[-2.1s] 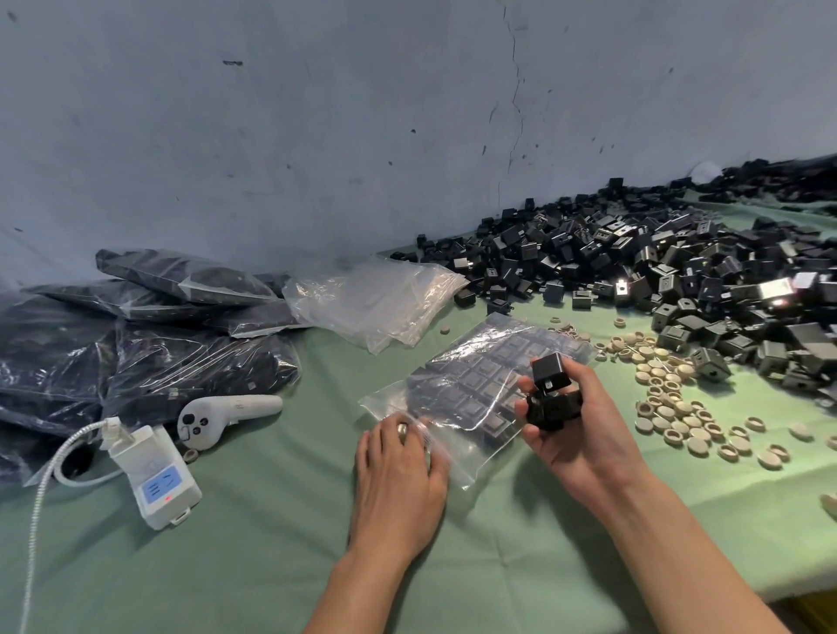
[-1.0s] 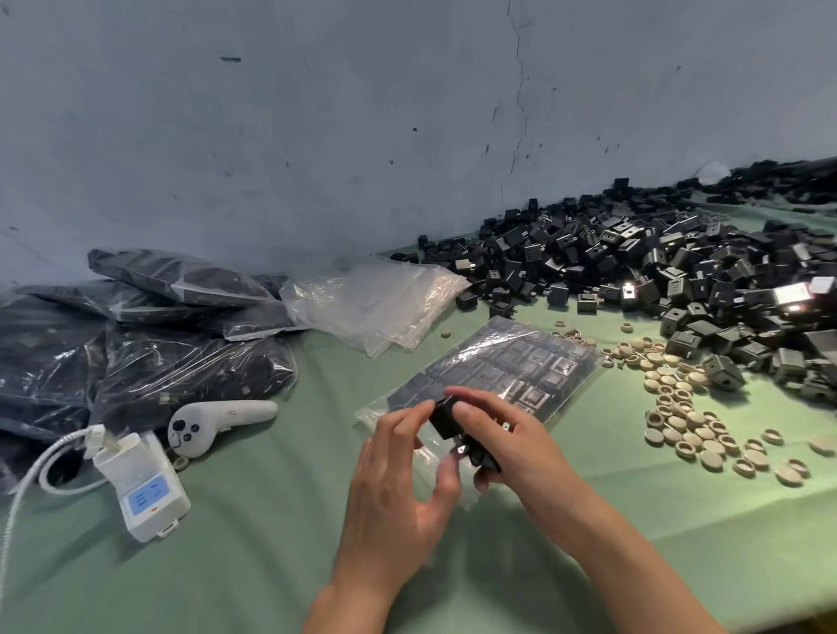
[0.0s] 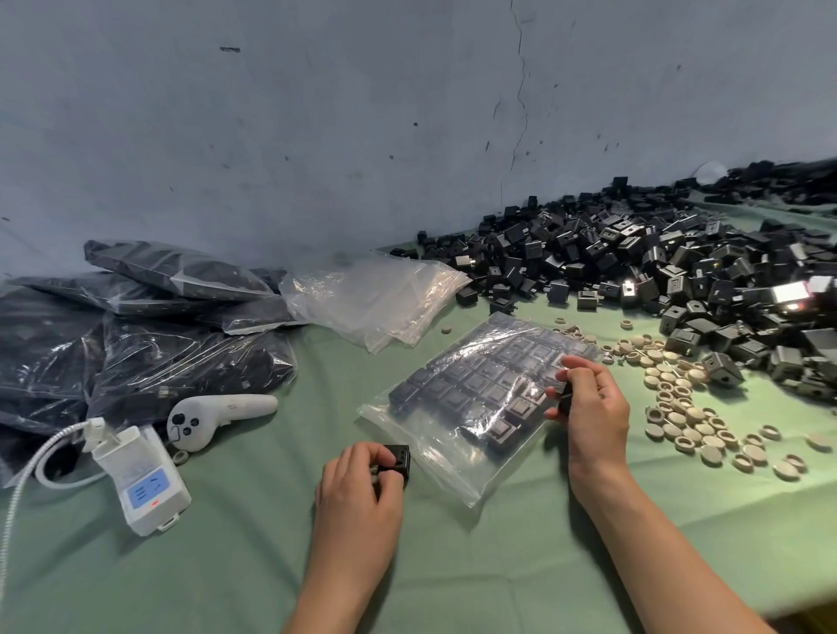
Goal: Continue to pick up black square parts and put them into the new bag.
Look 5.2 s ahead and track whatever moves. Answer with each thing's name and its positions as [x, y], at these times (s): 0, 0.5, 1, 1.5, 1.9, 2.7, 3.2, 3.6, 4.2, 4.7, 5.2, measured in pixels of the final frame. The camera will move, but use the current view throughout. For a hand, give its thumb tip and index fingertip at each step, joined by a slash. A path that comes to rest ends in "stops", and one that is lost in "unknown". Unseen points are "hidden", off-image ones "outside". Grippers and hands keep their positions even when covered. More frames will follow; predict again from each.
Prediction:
clear zip bag with rows of black parts: [476, 396] [476, 396] [476, 396] [476, 396] [476, 396] [476, 396] [488, 382] [492, 379] [491, 376] [488, 382] [491, 383]
black square part: [394, 461] [407, 446] hidden hidden hidden hidden hidden hidden hidden hidden hidden
small bunch of black square parts: [564, 399] [564, 401] [562, 396] [514, 417] [478, 456] [543, 399] [516, 404] [492, 409] [453, 416] [412, 451] [429, 468]
black square part: hidden hidden hidden hidden hidden [422, 440] [403, 437] [425, 442] hidden hidden hidden
left hand: [386, 475]/[394, 471] [416, 486]/[431, 437] [422, 450]/[435, 432] [397, 436]/[414, 428] [491, 481]/[477, 415] [429, 455]/[407, 429] [410, 445]/[387, 436] [441, 447]/[425, 428] [429, 441]/[419, 415] [424, 461]/[406, 460] [447, 453]/[448, 447]
right hand: [572, 370]/[561, 358] [569, 372]/[558, 360] [567, 365]/[552, 372] [513, 370]/[502, 395] [466, 389]/[439, 423] [519, 393]/[509, 386] [442, 444]/[458, 452] [442, 423]/[457, 438] [436, 413]/[445, 378] [453, 458]/[460, 435] [447, 452]/[460, 461]

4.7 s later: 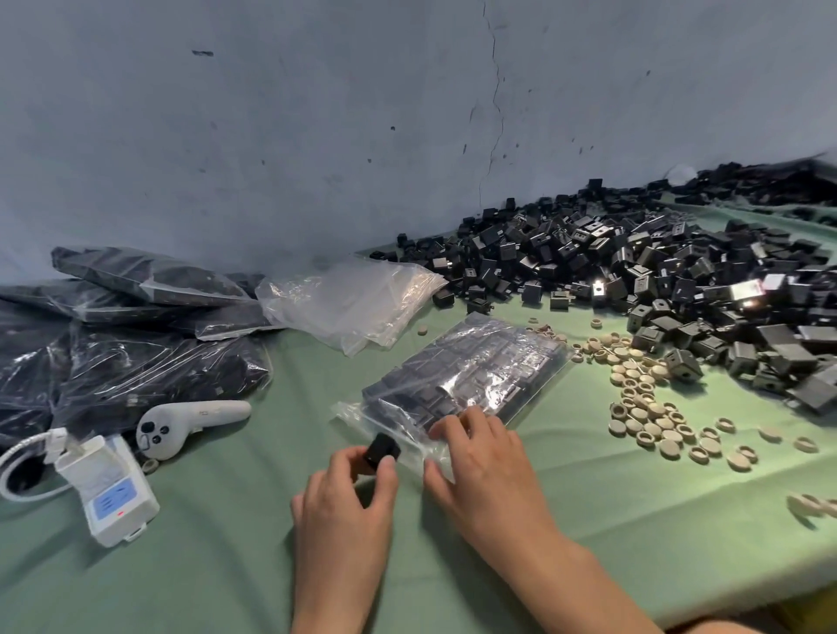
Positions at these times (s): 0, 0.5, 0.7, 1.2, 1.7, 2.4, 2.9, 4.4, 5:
small bunch of black square parts: [381, 452] [399, 469] [400, 469] hidden hidden hidden hidden hidden hidden
black square part: [683, 365] [683, 365] [683, 365] [683, 365] [683, 365] [680, 363] [577, 378] [501, 394] [361, 460]
left hand: [392, 463]/[374, 461] [417, 454]/[418, 448] [433, 457]/[413, 460] [431, 433]/[374, 388] [433, 436]/[379, 395] [397, 453]/[399, 448] [426, 450]/[422, 426] [408, 445]/[400, 452] [376, 450]/[351, 420]
right hand: [420, 459]/[428, 436] [413, 453]/[426, 461] [477, 402]/[477, 413] [464, 437]/[475, 441] [517, 387]/[512, 387] [664, 374]/[688, 353] [553, 383]/[572, 359] [481, 415]/[493, 375] [410, 483]/[431, 427]

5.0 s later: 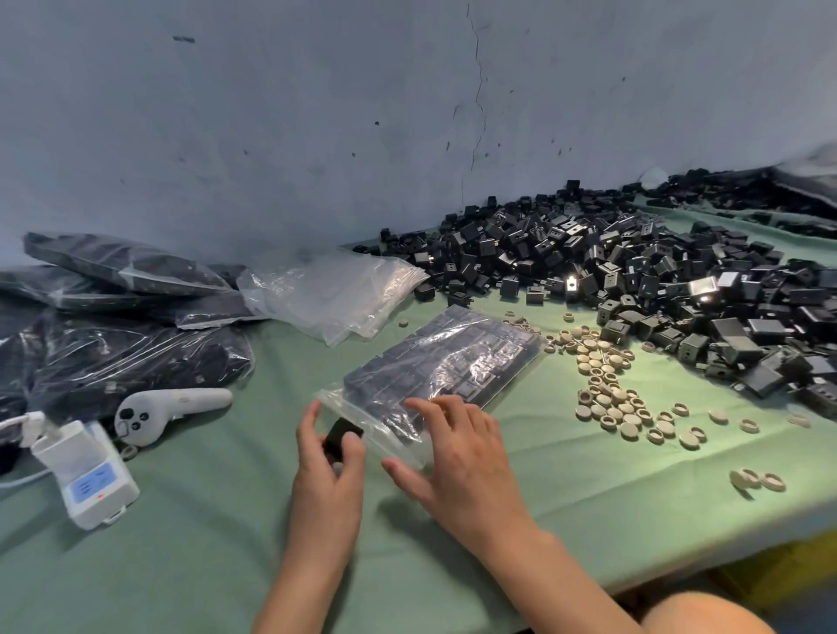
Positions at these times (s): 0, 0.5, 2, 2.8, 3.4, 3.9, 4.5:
clear zip bag with rows of black parts: [434, 374] [434, 375] [445, 393] stops
black square part: [341, 439] [392, 450] hidden hidden hidden hidden hidden
handful of black square parts: hidden hidden hidden hidden [497, 276] [551, 254] [572, 314]
left hand: [355, 432]/[331, 403] [400, 464]/[397, 425] [340, 448]/[359, 437] [529, 292]/[492, 260] [509, 283]/[501, 265] [554, 225]/[563, 227] [595, 315]/[571, 272]
right hand: [388, 461]/[409, 409] [408, 447]/[418, 448] [469, 398]/[449, 402] [587, 322]/[580, 312] [585, 318]/[577, 308] [601, 301]/[583, 290] [591, 306]/[560, 293]

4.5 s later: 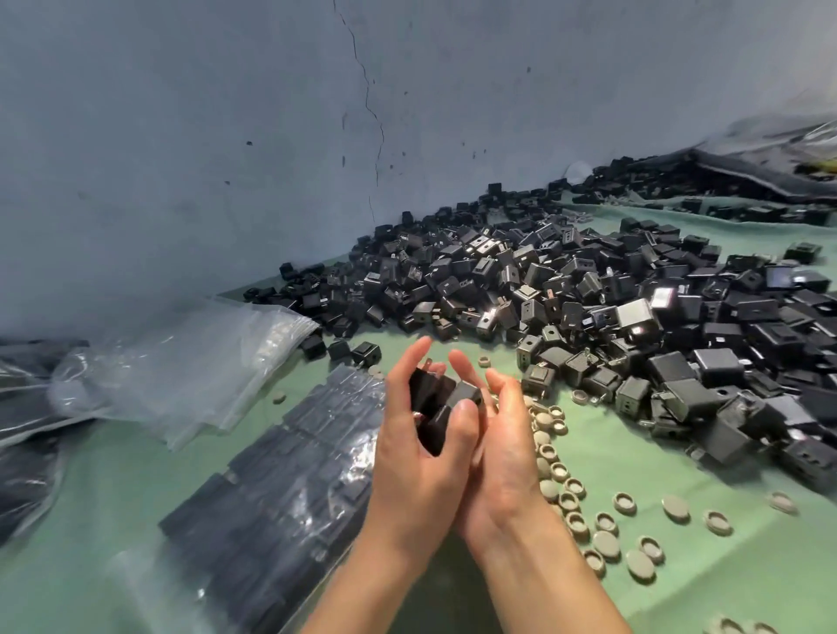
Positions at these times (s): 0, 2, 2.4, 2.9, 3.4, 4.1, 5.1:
clear zip bag with rows of black parts: [275, 503] [275, 503] [281, 490] [276, 487] [287, 485] [293, 484] [277, 492]
handful of black square parts: [442, 407] outside outside [142, 580] [152, 611] [195, 592] outside
left hand: [474, 407]/[436, 340] outside [115, 597]/[69, 597] [147, 556]/[143, 550] [128, 585]/[104, 582] [214, 573]/[209, 548] [77, 612]/[95, 622]
right hand: [485, 372]/[442, 358] outside/[157, 598] [135, 591]/[148, 600] [107, 613]/[115, 609] [167, 606]/[159, 592] [209, 572]/[200, 573] [138, 615]/[133, 617]

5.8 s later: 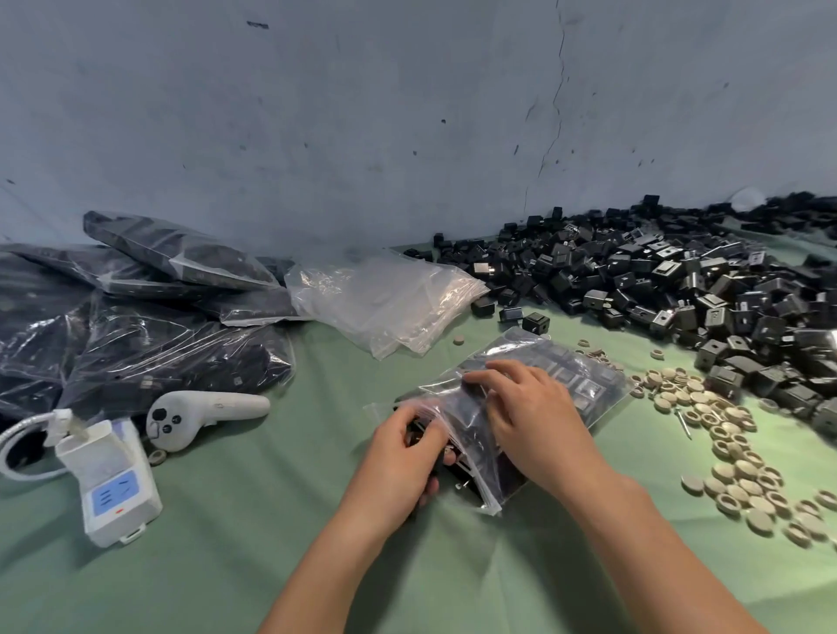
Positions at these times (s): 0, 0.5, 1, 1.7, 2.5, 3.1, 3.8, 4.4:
handful of black square parts: [429, 451] [420, 440] [419, 442] [419, 440] [420, 445] [401, 471] [414, 443] [409, 458]
left hand: [443, 417]/[453, 407] [437, 420]/[451, 423] [435, 423]/[453, 415] [437, 423]/[449, 429] [439, 426]/[441, 446] [409, 417]/[415, 430] [440, 435]/[444, 411] [433, 417]/[430, 420]
right hand: [487, 392]/[463, 372] [488, 385]/[492, 371] [490, 397]/[483, 376] [477, 382]/[474, 341] [487, 407]/[481, 404] [458, 423]/[464, 421] [452, 419]/[447, 422] [434, 431]/[437, 431]

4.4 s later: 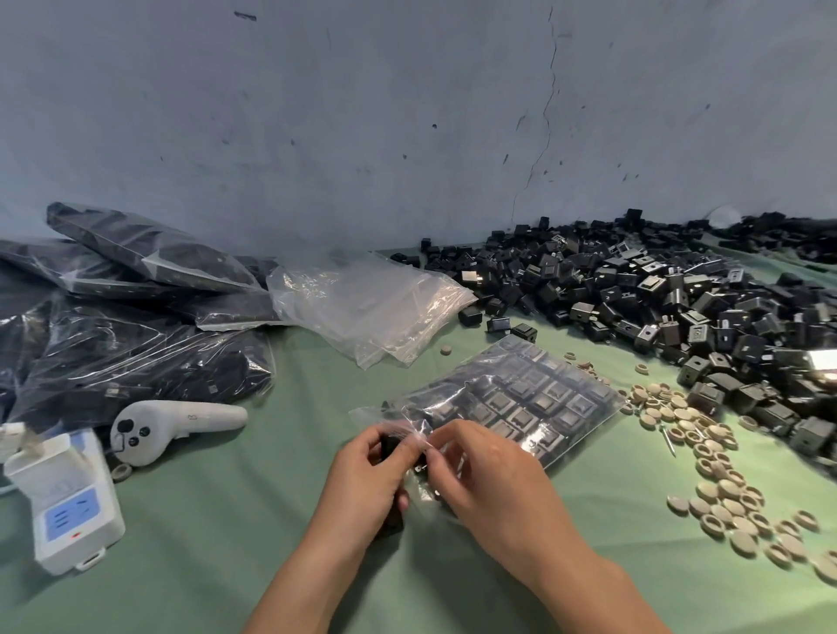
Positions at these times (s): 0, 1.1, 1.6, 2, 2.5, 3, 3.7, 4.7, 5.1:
clear zip bag with rows of black parts: [494, 409] [491, 409] [492, 409] [492, 408] [496, 408] [480, 416] [457, 427] stops
handful of black square parts: [394, 477] [409, 489] [338, 462] [364, 446] [411, 447] hidden hidden hidden hidden
left hand: [420, 434]/[417, 436] [407, 450]/[440, 422] [320, 453]/[314, 437] [388, 433]/[371, 422] [426, 445]/[428, 414] [371, 449]/[403, 443] [776, 432]/[751, 360] [763, 400]/[721, 348] [763, 398]/[741, 363]
right hand: [422, 451]/[424, 450] [421, 448]/[429, 449] [423, 444]/[428, 446] [425, 438]/[434, 445] [427, 439]/[429, 441] [455, 413]/[445, 421] [817, 460]/[819, 441] unknown

